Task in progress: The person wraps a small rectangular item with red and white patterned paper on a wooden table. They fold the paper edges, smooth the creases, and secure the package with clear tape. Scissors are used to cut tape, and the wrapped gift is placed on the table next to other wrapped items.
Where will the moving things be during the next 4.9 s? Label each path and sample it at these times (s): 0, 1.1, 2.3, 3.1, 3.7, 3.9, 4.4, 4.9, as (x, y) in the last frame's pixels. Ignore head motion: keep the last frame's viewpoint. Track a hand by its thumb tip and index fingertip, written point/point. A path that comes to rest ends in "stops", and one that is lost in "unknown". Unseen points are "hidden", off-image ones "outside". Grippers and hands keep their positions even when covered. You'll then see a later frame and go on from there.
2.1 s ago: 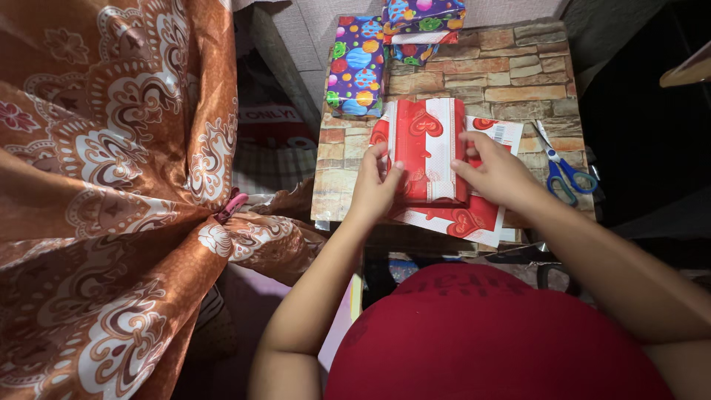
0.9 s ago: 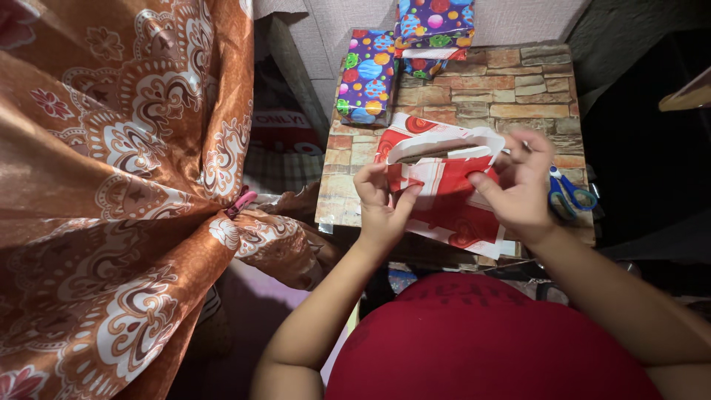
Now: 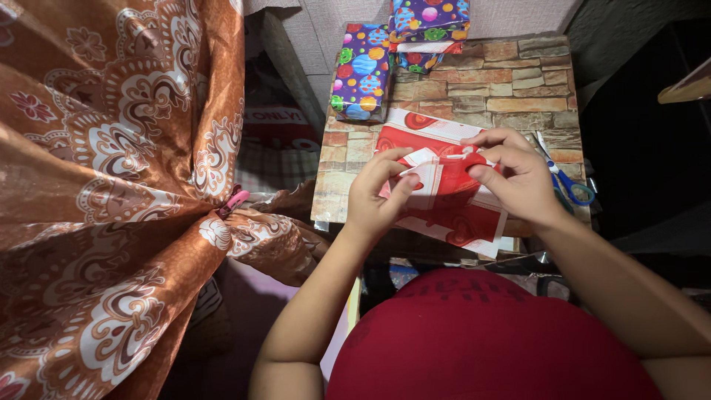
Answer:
small gift wrapped in red and white paper: (442, 178) (447, 182) (447, 190) (451, 186) (445, 183) (446, 182) (463, 180) (459, 175)
left hand: (415, 179)/(405, 175) (412, 201)/(417, 185) (412, 204)/(416, 196) (417, 193)/(420, 183) (421, 187)/(417, 182) (423, 185)/(417, 179) (433, 181)/(438, 169) (440, 181)/(432, 178)
right hand: (471, 172)/(472, 162) (483, 200)/(480, 182) (484, 208)/(490, 185) (481, 192)/(484, 161) (474, 189)/(475, 180) (476, 188)/(477, 180) (485, 184)/(494, 169) (487, 182)/(497, 174)

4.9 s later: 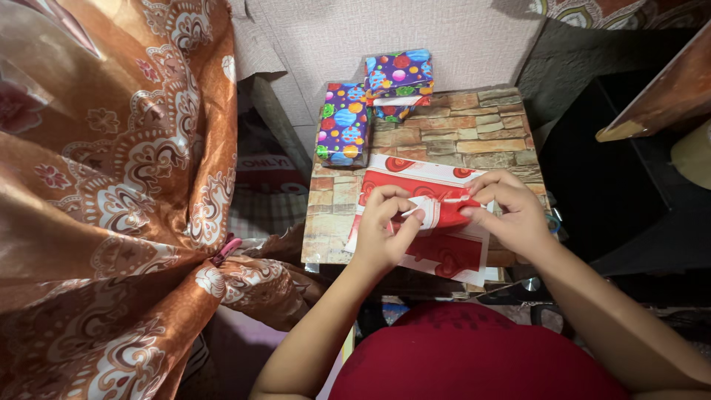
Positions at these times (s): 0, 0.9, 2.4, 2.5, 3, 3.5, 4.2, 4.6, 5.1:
small gift wrapped in red and white paper: (438, 210) (438, 207) (410, 204) stops
left hand: (420, 217)/(413, 214) (409, 199)/(407, 184) (405, 241)/(400, 232) (406, 240)/(400, 232) (420, 257)/(418, 236) (424, 258)/(419, 231) (427, 244)/(419, 236) (409, 253)/(396, 243) (405, 244)/(394, 235)
right hand: (465, 215)/(473, 207) (462, 189)/(451, 181) (439, 237)/(439, 224) (439, 237)/(442, 224) (438, 233)/(442, 221) (457, 255)/(456, 241) (444, 260)/(450, 239) (440, 242)/(444, 234) (439, 240)/(449, 234)

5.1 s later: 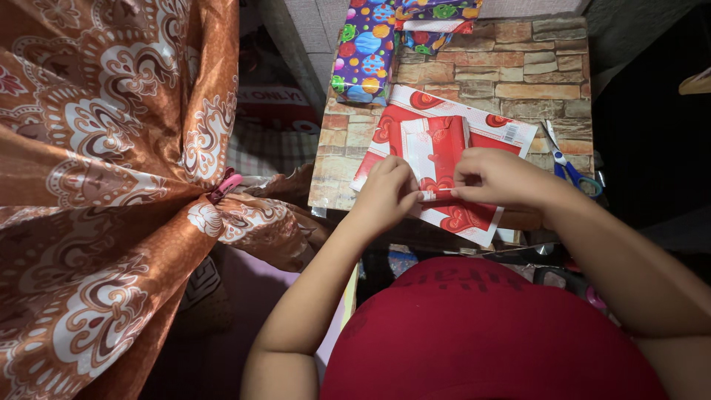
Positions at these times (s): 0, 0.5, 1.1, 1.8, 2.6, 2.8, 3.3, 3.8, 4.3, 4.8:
small gift wrapped in red and white paper: (432, 158) (431, 158) (430, 160) (425, 146) (416, 147) (420, 147) (422, 156) (428, 159) stops
piece of clear tape: (319, 211) (319, 211) (319, 211) (319, 211) (303, 195) (323, 183) (423, 190) stops
left hand: (420, 198)/(409, 187) (428, 220)/(443, 197) (421, 203)/(428, 192) (411, 179)/(397, 160) (409, 182)/(399, 180) (407, 175)/(394, 152) (412, 188)/(403, 184) stops
right hand: (456, 196)/(467, 190) (453, 196)/(464, 188) (461, 190)/(465, 182) (366, 187)/(365, 173) (311, 201)/(311, 195) (317, 186)/(320, 177) (443, 195)/(427, 184) (442, 192)/(433, 191) (444, 190)/(428, 192) (452, 186)/(437, 185)

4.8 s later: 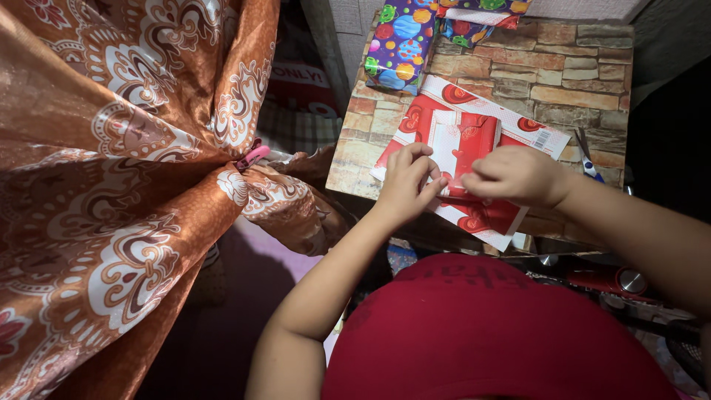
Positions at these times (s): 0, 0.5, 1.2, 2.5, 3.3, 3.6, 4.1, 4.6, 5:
piece of clear tape: (454, 184) (452, 187) (452, 188) (458, 164) (455, 154) (454, 154) (452, 178) (451, 183) (448, 184)
left hand: (444, 183)/(433, 177) (445, 183)/(434, 177) (445, 182)/(434, 177) (447, 187)/(454, 163) (447, 187)/(452, 149) (447, 188)/(444, 143) (443, 182)/(440, 139) (441, 192)/(444, 156) (437, 188)/(446, 158)
right hand: (482, 185)/(468, 183) (474, 182)/(463, 187) (481, 188)/(462, 187) (470, 173)/(466, 160) (465, 161)/(463, 158) (464, 159)/(467, 160) (466, 186)/(464, 187) (463, 186)/(463, 188) (459, 189)/(463, 193)

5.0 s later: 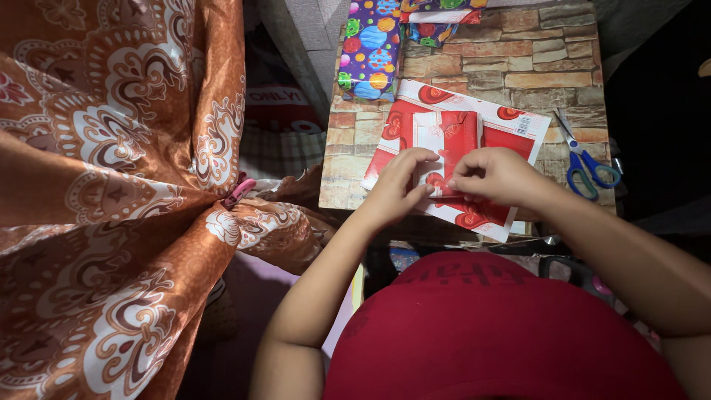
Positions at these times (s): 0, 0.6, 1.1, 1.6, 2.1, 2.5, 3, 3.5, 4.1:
small gift wrapped in red and white paper: (446, 153) (446, 153) (445, 153) (444, 153) (444, 150) (447, 149) (451, 149) (481, 155) (481, 167)
blue-handled scissors: (581, 159) (581, 159) (581, 159) (581, 159) (581, 159) (581, 159) (581, 159) (588, 148) (548, 133)
left hand: (430, 189)/(434, 158) (429, 187)/(433, 159) (430, 186)/(434, 161) (427, 187)/(435, 182) (435, 187)/(438, 179) (448, 193)/(456, 177) (452, 193)/(457, 175) (479, 193)/(481, 173) (459, 182)/(439, 153)
right hand: (453, 186)/(457, 189) (453, 184)/(461, 187) (454, 183)/(460, 183) (449, 187)/(464, 181) (459, 177)/(461, 169) (494, 314)/(492, 315) (490, 327)/(473, 318) (565, 189)/(573, 158) (548, 161)/(536, 141)

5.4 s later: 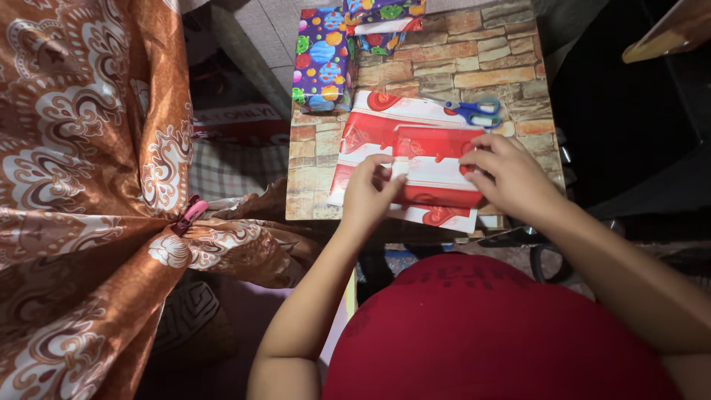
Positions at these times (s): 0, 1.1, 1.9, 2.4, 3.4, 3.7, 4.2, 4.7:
piece of clear tape: hidden (564, 202) (496, 196) (425, 186) (412, 180) (412, 183) (411, 190) hidden
left hand: (402, 181)/(390, 163) (555, 214)/(568, 204) (496, 200)/(495, 190) (412, 194)/(405, 181) (395, 181)/(402, 176) (404, 182)/(400, 172) (410, 187)/(389, 168) (403, 178)/(396, 147)
right hand: (469, 178)/(465, 165) (566, 199)/(569, 200) (506, 195)/(503, 195) (438, 185)/(437, 187) (427, 186)/(433, 185) (425, 188)/(432, 186) (418, 189)/(434, 189) (435, 189)/(442, 183)

